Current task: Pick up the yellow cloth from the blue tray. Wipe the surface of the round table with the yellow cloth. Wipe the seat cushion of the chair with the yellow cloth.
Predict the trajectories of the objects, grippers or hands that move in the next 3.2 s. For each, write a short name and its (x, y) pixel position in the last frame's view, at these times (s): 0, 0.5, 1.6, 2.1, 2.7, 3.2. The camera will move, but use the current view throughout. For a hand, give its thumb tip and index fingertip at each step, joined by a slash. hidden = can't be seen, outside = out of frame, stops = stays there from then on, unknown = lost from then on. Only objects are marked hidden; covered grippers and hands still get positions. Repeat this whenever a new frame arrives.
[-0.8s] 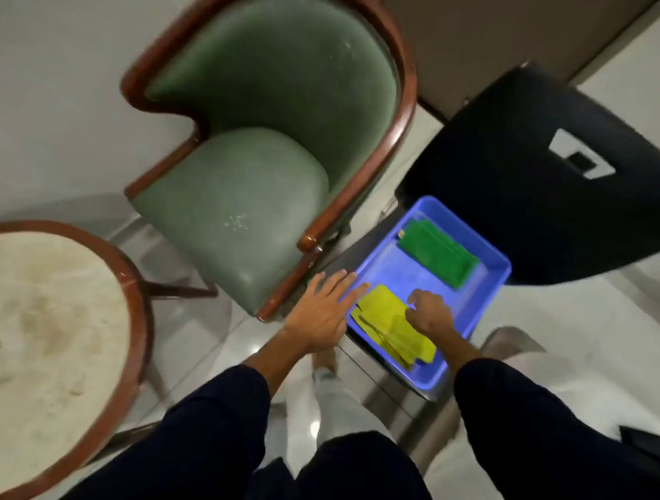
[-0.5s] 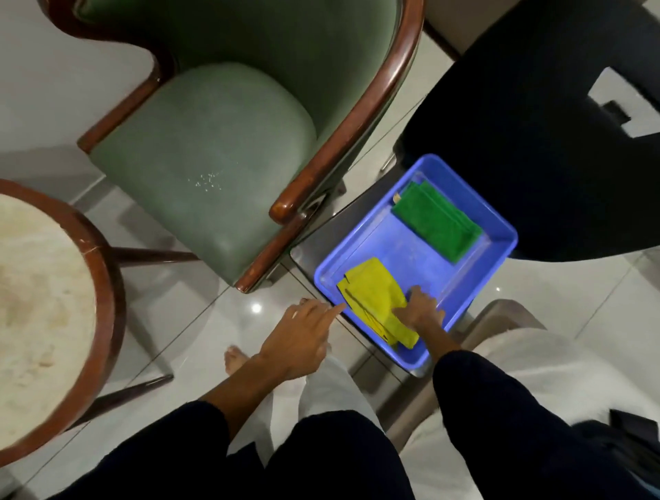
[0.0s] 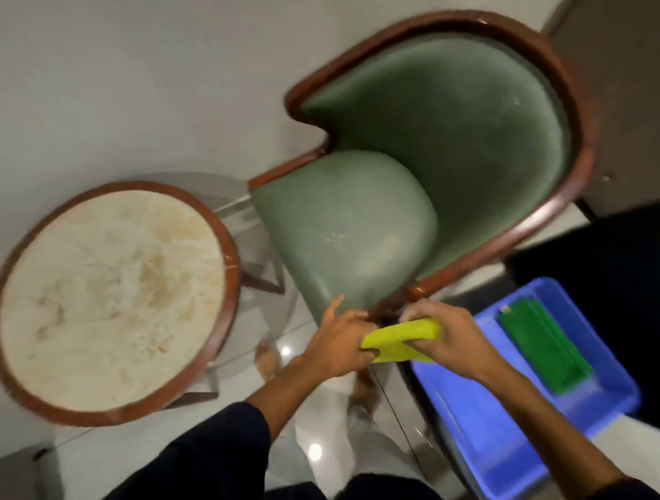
yellow cloth: (400, 340) (214, 299) (218, 291) (327, 241) (384, 179) (304, 261)
left hand: (374, 352)/(378, 328) (166, 283)/(166, 271) (193, 291)/(182, 267) (293, 255)/(284, 238) (243, 238)/(235, 224) (244, 237)/(237, 227)
right hand: (407, 338)/(403, 325) (222, 282)/(249, 267) (223, 307)/(252, 309) (348, 233)/(367, 220) (375, 181)/(398, 174) (300, 281)/(294, 258)

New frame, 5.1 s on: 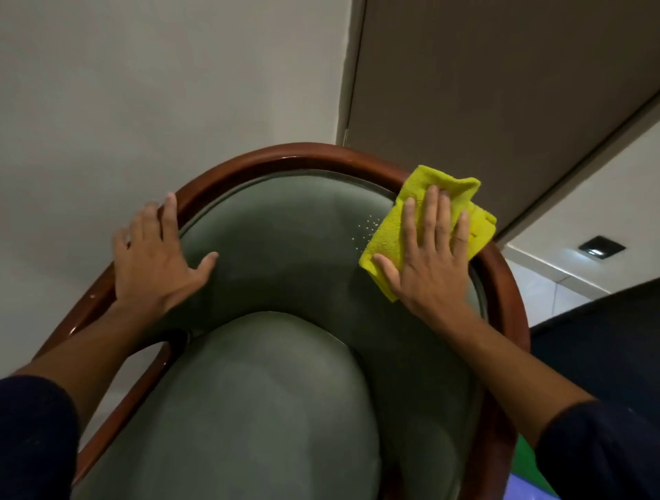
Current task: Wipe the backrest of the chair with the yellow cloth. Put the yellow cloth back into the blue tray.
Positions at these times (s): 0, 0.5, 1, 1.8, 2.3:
yellow cloth: (427, 231) (326, 231) (446, 241) (402, 356) outside
left hand: (215, 252)/(168, 198) (219, 255)/(169, 198) (218, 258)/(169, 200) (371, 403)/(328, 357) outside
right hand: (371, 250)/(409, 198) (336, 273)/(315, 253) (419, 254)/(414, 225) (415, 342)/(422, 330) outside

